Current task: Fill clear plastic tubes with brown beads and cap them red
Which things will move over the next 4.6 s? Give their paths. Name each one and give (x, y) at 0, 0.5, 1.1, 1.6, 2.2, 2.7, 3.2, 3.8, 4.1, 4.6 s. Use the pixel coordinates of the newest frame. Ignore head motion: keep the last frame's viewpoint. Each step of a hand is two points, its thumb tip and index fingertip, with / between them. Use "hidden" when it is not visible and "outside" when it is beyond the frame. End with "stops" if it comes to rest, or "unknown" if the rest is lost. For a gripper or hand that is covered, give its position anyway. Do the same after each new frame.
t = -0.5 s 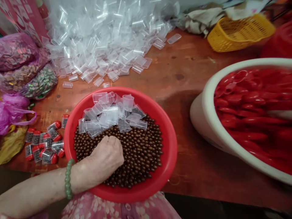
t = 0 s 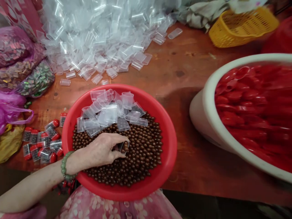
clear plastic tube: (122, 147) (107, 152) (109, 153) (110, 153) (109, 154) (103, 155) (102, 155) (100, 153) (92, 149) (91, 146)
bunch of red caps: hidden (181, 147) (130, 117) (125, 124) (115, 124) stops
red flip cap: hidden hidden hidden hidden hidden (146, 134) (130, 151) (123, 141) (118, 145) (103, 150)
left hand: (125, 155)/(128, 147) (113, 161)/(115, 148) (113, 159)/(113, 148) (114, 163)/(115, 153) (114, 164)/(114, 150) (110, 169)/(112, 152) (103, 160)/(112, 157) (105, 157)/(111, 155) (97, 155)/(105, 149) (99, 150)/(101, 146)

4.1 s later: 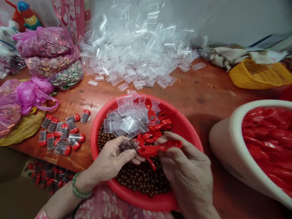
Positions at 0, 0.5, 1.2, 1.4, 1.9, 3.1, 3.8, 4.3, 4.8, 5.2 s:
clear plastic tube: (129, 146) (126, 142) (131, 151) (133, 151) (134, 151) (133, 150) (130, 150) (134, 153) (143, 160) (111, 154)
red flip cap: (157, 148) (138, 150) (139, 146) (144, 150) (144, 151) (134, 143) (131, 144) (135, 145) (144, 153) (114, 147)
left hand: (144, 151)/(139, 149) (140, 148)/(134, 146) (137, 157)/(139, 156) (135, 157)/(139, 157) (133, 158)/(140, 156) (134, 157)/(134, 157) (138, 159)/(135, 164) (149, 164)/(143, 161) (164, 174)/(153, 173) (117, 153)/(120, 159)
right hand: (163, 145)/(159, 135) (139, 158)/(130, 140) (147, 151)/(135, 145) (155, 154)/(139, 147) (157, 155)/(138, 147) (133, 146)/(130, 144) (125, 159)/(125, 139) (132, 165)/(132, 141) (137, 172)/(141, 149) (154, 165)/(154, 136)

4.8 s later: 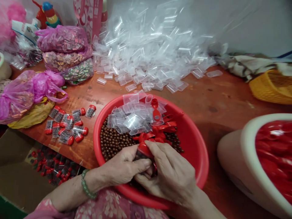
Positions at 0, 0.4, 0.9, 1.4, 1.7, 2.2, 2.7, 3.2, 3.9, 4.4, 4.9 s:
clear plastic tube: (142, 156) (112, 147) (79, 128) stops
red flip cap: (145, 150) (114, 140) (99, 134) (86, 130) stops
clear plastic tube: hidden hidden hidden (140, 129) (125, 140) (134, 139) hidden hidden (150, 148) (140, 130) (136, 132)
red flip cap: hidden hidden hidden hidden hidden hidden hidden hidden (167, 128) (175, 138) (148, 142)
left hand: (162, 163)/(151, 167) (118, 142)/(120, 150) (115, 133)/(117, 127) (135, 130)/(133, 131) (120, 140)/(120, 144) (136, 147)/(129, 143) (125, 147)/(127, 139) (138, 160)/(140, 162) (149, 156)/(159, 147) (149, 135)/(148, 132) (152, 140)/(146, 136)
right hand: (135, 165)/(142, 142) (153, 159)/(156, 133) (149, 155)/(148, 147) (142, 140)/(143, 131) (143, 148)/(143, 141) (154, 132)/(151, 134) (155, 131)/(154, 135) (154, 131)/(154, 136) (166, 130)/(165, 136) (179, 141)/(175, 135) (152, 147)/(145, 139)

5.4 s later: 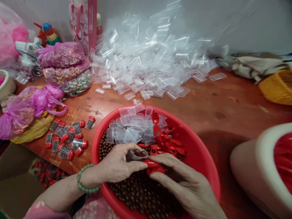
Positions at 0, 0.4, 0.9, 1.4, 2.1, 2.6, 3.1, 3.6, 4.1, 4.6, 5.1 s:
clear plastic tube: (136, 155) (140, 156) (147, 163) (147, 161) (147, 158) (152, 162) (147, 156) (143, 159) (144, 153) (96, 136) (78, 128)
red flip cap: (153, 166) (170, 160) (173, 159) (173, 157) (152, 151) (159, 153) (150, 148) (146, 151) (148, 145) (97, 128) (78, 135)
left hand: (151, 168)/(148, 160) (156, 169)/(152, 162) (154, 175)/(166, 172) (154, 171)/(161, 169) (152, 165)/(148, 172) (154, 170)/(153, 170) (145, 159)/(147, 170) (147, 162)/(145, 171) (141, 155)/(144, 166) (101, 136)/(101, 129) (126, 149)/(127, 144)
right hand: (149, 172)/(149, 160) (169, 162)/(170, 155) (171, 163)/(174, 154) (169, 161)/(173, 153) (135, 179)/(147, 147) (152, 156)/(155, 152) (135, 163)/(143, 141) (132, 165)/(140, 146) (132, 161)/(139, 138) (156, 157)/(154, 138) (142, 155)/(139, 149)

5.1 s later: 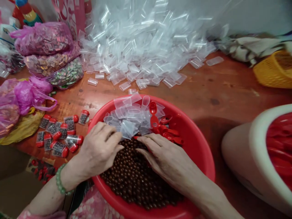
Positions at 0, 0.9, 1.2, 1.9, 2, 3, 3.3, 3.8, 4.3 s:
clear plastic tube: hidden (142, 149) (138, 161) hidden hidden (145, 163) (141, 163) (140, 158) (145, 159)
red flip cap: hidden hidden hidden (156, 154) (155, 154) (195, 161) (168, 164) (171, 157) (169, 156)
left hand: (122, 144)/(122, 138) (139, 158)/(144, 136) (132, 162)/(139, 154) (138, 174)/(143, 177) (137, 175)/(145, 178) (157, 188)/(156, 164) (153, 189)/(154, 161) (153, 186)/(148, 157) (160, 194)/(151, 157)
right hand: (139, 148)/(135, 142) (151, 155)/(146, 146) (153, 161)/(144, 152) (170, 165)/(151, 158) (163, 163)/(150, 162) (205, 158)/(194, 146) (165, 160)/(161, 139) (167, 157)/(178, 146) (162, 156)/(165, 139)

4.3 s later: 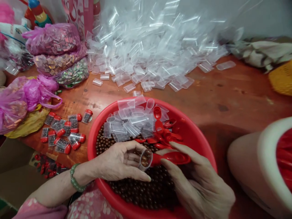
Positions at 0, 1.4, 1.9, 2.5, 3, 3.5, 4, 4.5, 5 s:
clear plastic tube: (145, 159) (138, 163) (135, 163) (142, 157) (136, 155) (130, 156) (126, 169) (89, 149) (65, 136)
red flip cap: (169, 159) (147, 153) (142, 161) (146, 150) (140, 148) (132, 150) (127, 160) (91, 141) (68, 129)
left hand: (158, 194)/(151, 158) (152, 192)/(148, 164) (147, 178)/(159, 165) (146, 160)/(152, 166) (144, 159)/(146, 164) (144, 163)/(144, 165) (132, 161)/(142, 156) (64, 131)/(69, 133) (108, 146)/(109, 144)
right hand: (162, 158)/(166, 142) (169, 162)/(151, 153) (150, 164)/(145, 154) (151, 155)/(153, 143) (135, 165)/(142, 142) (133, 159)/(135, 140) (128, 169)/(123, 154) (124, 145)/(119, 139) (124, 144)/(119, 137)

